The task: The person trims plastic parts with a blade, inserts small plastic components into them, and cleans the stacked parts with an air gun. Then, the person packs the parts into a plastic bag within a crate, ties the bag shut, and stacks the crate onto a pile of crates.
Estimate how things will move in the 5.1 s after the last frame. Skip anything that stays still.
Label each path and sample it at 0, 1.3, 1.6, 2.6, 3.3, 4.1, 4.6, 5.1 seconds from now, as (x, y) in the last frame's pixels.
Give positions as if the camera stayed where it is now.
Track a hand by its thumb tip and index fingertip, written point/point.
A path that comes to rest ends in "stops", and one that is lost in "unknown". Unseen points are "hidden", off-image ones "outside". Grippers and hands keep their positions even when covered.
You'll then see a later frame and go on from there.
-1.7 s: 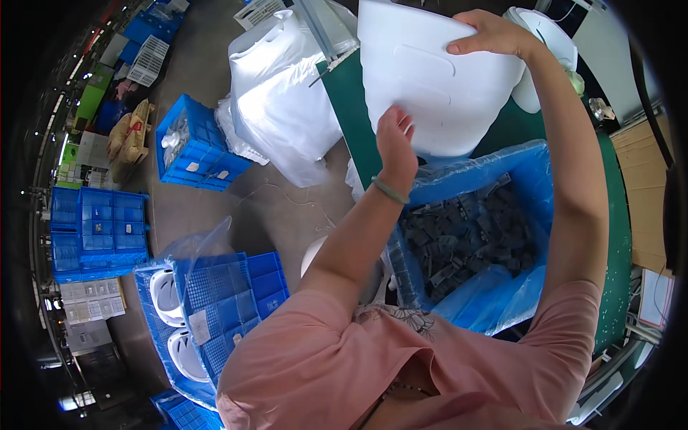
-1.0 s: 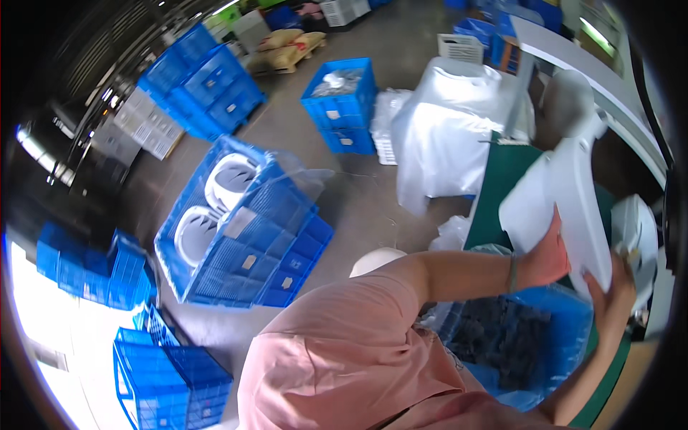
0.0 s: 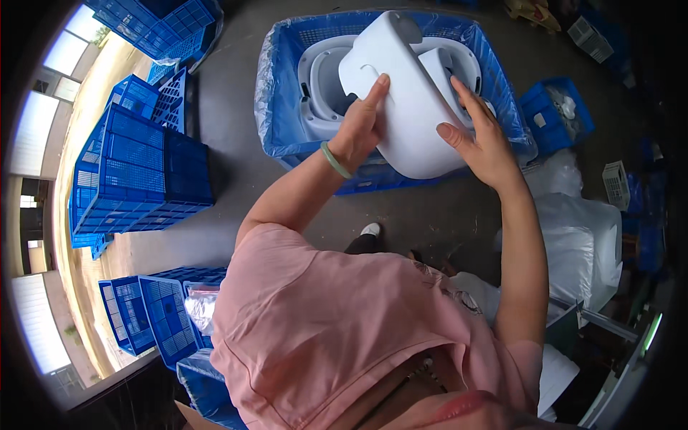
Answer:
curved white plastic parts (nested): (406, 99) (361, 111) (361, 111) (361, 111) (361, 111) (344, 130) (346, 122) (354, 89)
curved white plastic parts (nested): hidden (541, 368) (540, 371) (523, 124) (484, 102) (473, 103) (473, 103) (468, 104)
left hand: (388, 77)/(395, 86) (530, 374)/(525, 377) (527, 379)/(526, 378) (518, 106)/(514, 115) (312, 107)/(300, 109) (325, 139)/(326, 143) (335, 107)/(339, 121) (335, 78)/(326, 85)
right hand: (443, 130)/(459, 82) (543, 379)/(550, 380) (537, 388)/(542, 390) (551, 114)/(547, 112) (481, 69)/(489, 48) (466, 56)/(468, 52) (377, 117)/(375, 119) (478, 103)/(488, 94)

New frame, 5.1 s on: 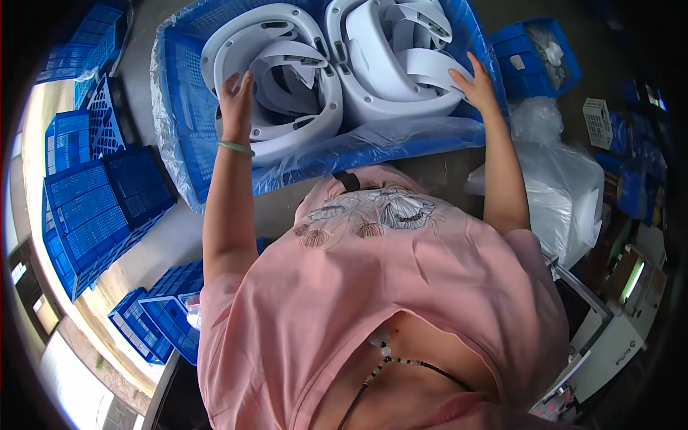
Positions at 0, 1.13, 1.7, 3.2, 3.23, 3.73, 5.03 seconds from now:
curved white plastic parts (nested): (432, 69) (409, 42) stops
large clear plastic bag: (328, 97) (328, 97) (328, 112) (320, 68) (326, 65) (329, 62) (334, 81)
left hand: (248, 71)/(241, 77) (227, 150)/(216, 141) (209, 193)/(222, 179) (177, 193)/(185, 178) (182, 186)/(192, 172) (183, 169)/(192, 160) (215, 132)/(221, 130)
right hand: (447, 69)/(460, 54) (431, 62)/(431, 59) (471, 137)/(462, 131) (523, 141)/(522, 141) (517, 152)/(513, 152) (333, 195)/(313, 195) (456, 140)/(459, 123)

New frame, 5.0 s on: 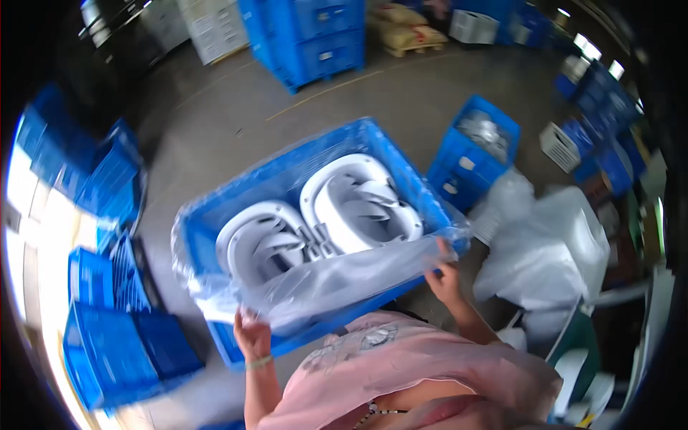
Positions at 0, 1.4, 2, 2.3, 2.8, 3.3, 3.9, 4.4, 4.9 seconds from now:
large clear plastic bag: (323, 258) (322, 246) (322, 227) (318, 242) (316, 242) (321, 228) (327, 236) (317, 233) (289, 218)
left hand: (240, 304)/(245, 303) (169, 289)/(174, 279) (382, 279)/(375, 253) (394, 306)/(395, 289) (389, 295)/(383, 275) (391, 260)/(397, 245) (416, 248)/(423, 230) (390, 245)/(398, 236) (400, 193)/(406, 189)
right hand: (430, 271)/(427, 257) (359, 188)/(352, 182) (375, 269)/(361, 272) (402, 218)/(390, 227) (427, 116)/(423, 106) (408, 286)/(410, 275) (411, 247)/(408, 238) (531, 269)/(559, 162) unknown

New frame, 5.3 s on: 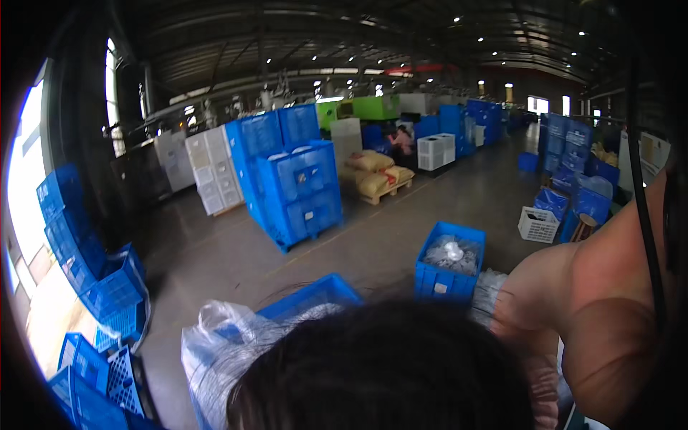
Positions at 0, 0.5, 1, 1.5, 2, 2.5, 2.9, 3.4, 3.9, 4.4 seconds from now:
large clear plastic bag: (231, 349) (254, 336) (293, 366) (277, 377) (303, 383) (277, 376) (268, 359) (284, 367) (295, 362) (289, 373)
left hand: (382, 380)/(386, 376) (392, 383)/(395, 380) (346, 382)/(348, 379) (348, 354)/(350, 353) (307, 392)/(313, 348) (311, 366)/(314, 353) (301, 412)/(271, 377) (266, 361)/(266, 353) (343, 339)/(342, 333) (319, 376)/(294, 362)
right hand: (484, 252)/(510, 122) (485, 243)/(506, 138) (431, 281)/(466, 194) (360, 391)/(359, 353) (435, 388)/(425, 372) (318, 365)/(306, 354) (266, 346)/(258, 342) (299, 289)/(298, 279) (279, 373)/(295, 375) (296, 361)/(298, 364)

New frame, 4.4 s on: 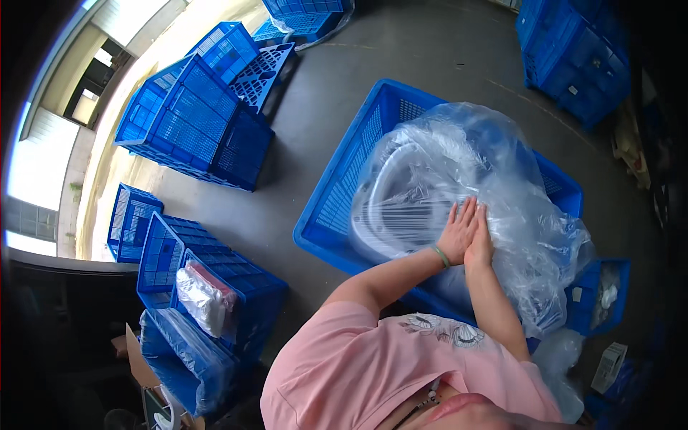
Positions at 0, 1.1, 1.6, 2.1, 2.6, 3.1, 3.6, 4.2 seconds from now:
large clear plastic bag: (462, 204) (462, 224) (471, 209) (455, 216) (456, 213) (463, 222) (453, 213) (473, 220)
left hand: (479, 238)/(480, 203) (475, 224)/(494, 221) (486, 269)/(500, 265) (475, 246)/(481, 244) (529, 147)/(536, 141) (512, 179)/(511, 165) (448, 198)/(451, 193) (465, 214)/(457, 207)
right hand: (484, 208)/(477, 204) (493, 236)/(503, 222) (570, 219)/(566, 208) (485, 274)/(477, 271) (563, 233)/(552, 171) (531, 145)/(532, 144) (482, 143)/(487, 142) (455, 128)/(459, 131)

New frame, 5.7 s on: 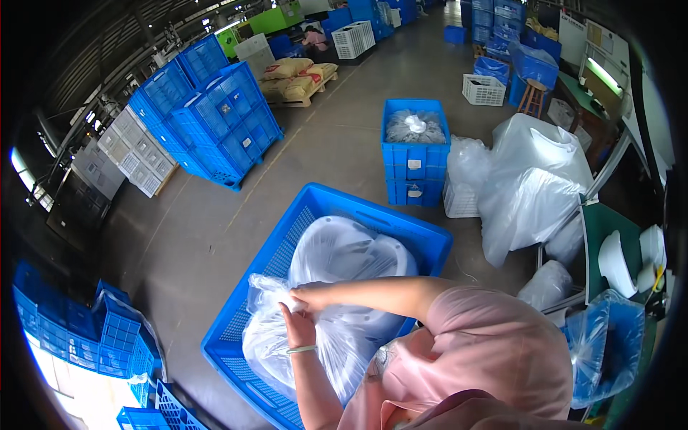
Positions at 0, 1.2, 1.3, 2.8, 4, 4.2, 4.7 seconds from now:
large clear plastic bag: (323, 306) (345, 289) (342, 292) (326, 308) (305, 317) (299, 306) (250, 297)
large blue plastic crate stack: (328, 306) (319, 320) (315, 321) (366, 345) (367, 331) (374, 335) (276, 345)
left hand: (280, 305)/(306, 297) (409, 233)/(379, 235) (409, 231)/(379, 242) (403, 234)/(418, 233) (397, 213)/(406, 207) (424, 196)/(439, 189) (390, 293)/(398, 311)
right hand: (304, 313)/(298, 298) (472, 203)/(470, 204) (464, 191)/(462, 191) (243, 186)/(242, 188) (237, 385)/(234, 389) (230, 357)/(230, 362) (185, 244)/(182, 249)

